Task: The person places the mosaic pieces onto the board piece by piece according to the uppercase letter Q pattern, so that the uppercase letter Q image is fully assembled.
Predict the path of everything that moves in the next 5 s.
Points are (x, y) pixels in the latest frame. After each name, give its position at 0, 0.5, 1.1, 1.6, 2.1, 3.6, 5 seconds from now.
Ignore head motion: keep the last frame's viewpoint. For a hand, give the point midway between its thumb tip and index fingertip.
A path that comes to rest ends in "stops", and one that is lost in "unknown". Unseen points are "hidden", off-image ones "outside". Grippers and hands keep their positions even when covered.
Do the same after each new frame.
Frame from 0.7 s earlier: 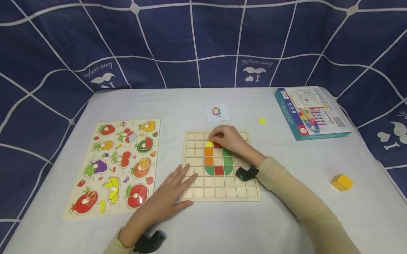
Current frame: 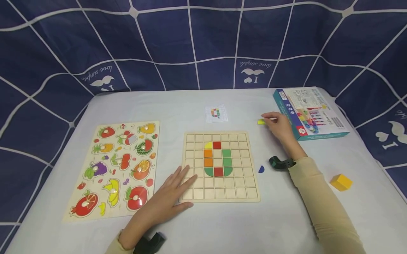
yellow quarter-circle mosaic piece: (261, 122) (260, 122) (259, 125) (236, 134) (225, 142) stops
blue semicircle mosaic piece: (261, 169) (261, 169) (261, 169) (261, 169) (261, 169) (261, 169) (230, 180)
right hand: (263, 117) (262, 120) (261, 122) (235, 132) (223, 140) (262, 170) (226, 184)

